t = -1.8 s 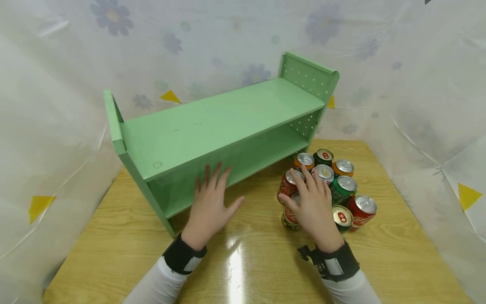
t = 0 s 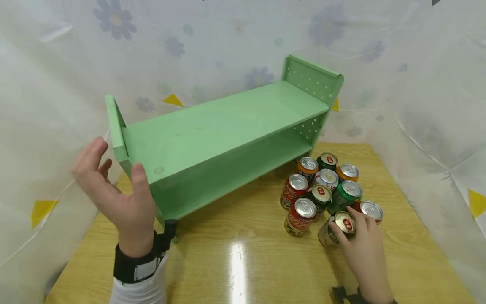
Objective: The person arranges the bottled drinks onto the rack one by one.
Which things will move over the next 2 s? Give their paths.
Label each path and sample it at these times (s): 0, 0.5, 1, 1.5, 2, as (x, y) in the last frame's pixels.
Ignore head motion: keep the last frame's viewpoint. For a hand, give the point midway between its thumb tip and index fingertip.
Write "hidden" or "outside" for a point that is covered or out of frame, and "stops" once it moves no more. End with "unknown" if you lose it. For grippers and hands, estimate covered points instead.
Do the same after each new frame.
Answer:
green kvass can with gold lid and red tab: (337, 230) (338, 229) (349, 226) (348, 189) (327, 149)
right hand: (342, 216) (341, 223) (351, 215) (347, 177) (326, 139)

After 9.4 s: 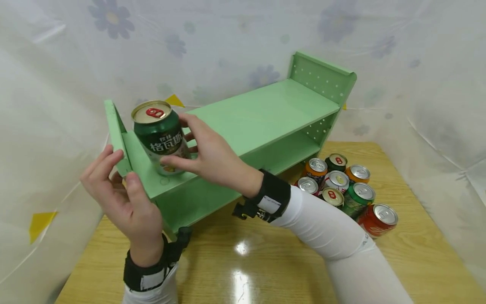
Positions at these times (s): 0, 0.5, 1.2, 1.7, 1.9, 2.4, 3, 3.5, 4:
right hand: (169, 139) (161, 142) (209, 130) (285, 147) (299, 165) (307, 199) (307, 210) (307, 217) (306, 218)

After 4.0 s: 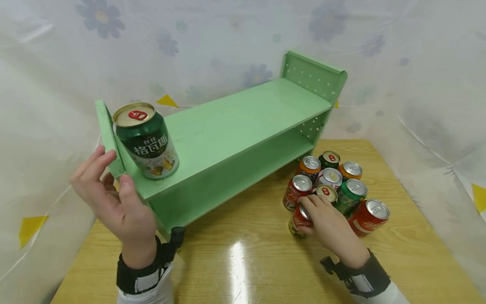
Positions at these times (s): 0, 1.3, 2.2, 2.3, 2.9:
red Coca-Cola can with yellow patterned base: (301, 220) (305, 217) (307, 183) (308, 178) (297, 143)
right hand: (300, 215) (305, 210) (308, 174) (308, 169) (298, 134)

